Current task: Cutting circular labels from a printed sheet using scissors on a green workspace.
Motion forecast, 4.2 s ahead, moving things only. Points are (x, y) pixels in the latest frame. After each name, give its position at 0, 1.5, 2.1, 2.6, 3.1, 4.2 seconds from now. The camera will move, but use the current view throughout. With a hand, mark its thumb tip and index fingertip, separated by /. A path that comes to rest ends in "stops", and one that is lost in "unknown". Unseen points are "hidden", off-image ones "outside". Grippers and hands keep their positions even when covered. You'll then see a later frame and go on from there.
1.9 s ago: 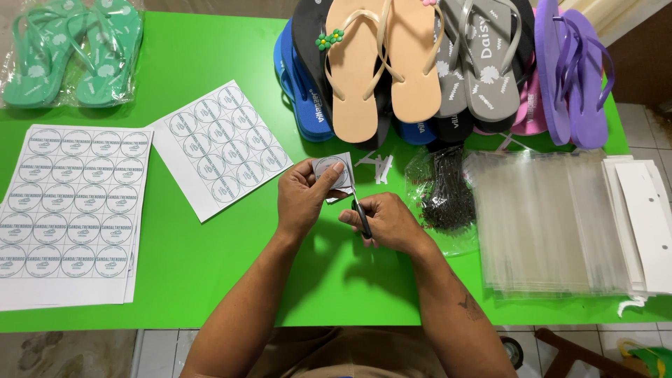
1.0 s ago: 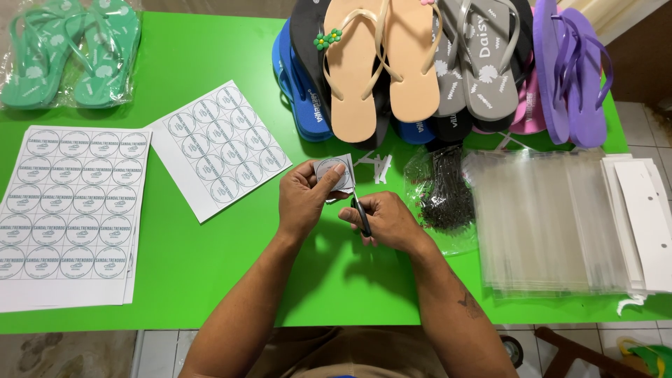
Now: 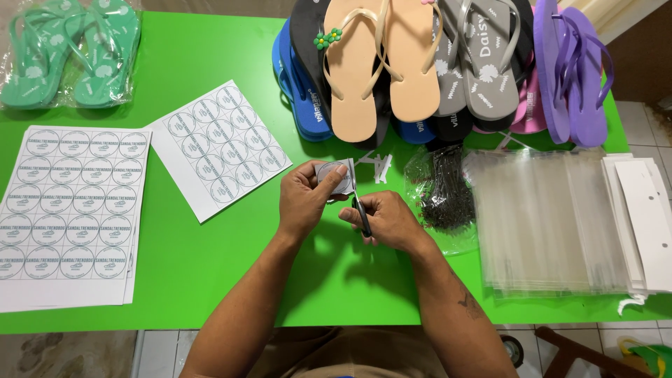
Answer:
black-handled scissors: (359, 204) (359, 202) (397, 175) (410, 176) (396, 180) (374, 185)
small square printed label: (335, 176) (336, 178) (337, 179) (352, 185) (351, 177) (334, 180)
left hand: (344, 168)/(341, 169) (346, 169)/(342, 170) (348, 166)/(343, 168) (352, 178)/(347, 176) (346, 173)/(338, 172) (342, 196)/(321, 175)
right hand: (338, 211)/(355, 229) (337, 210)/(355, 228) (376, 167)/(373, 182) (377, 169)/(401, 161) (364, 176)/(389, 165) (352, 187)/(371, 176)

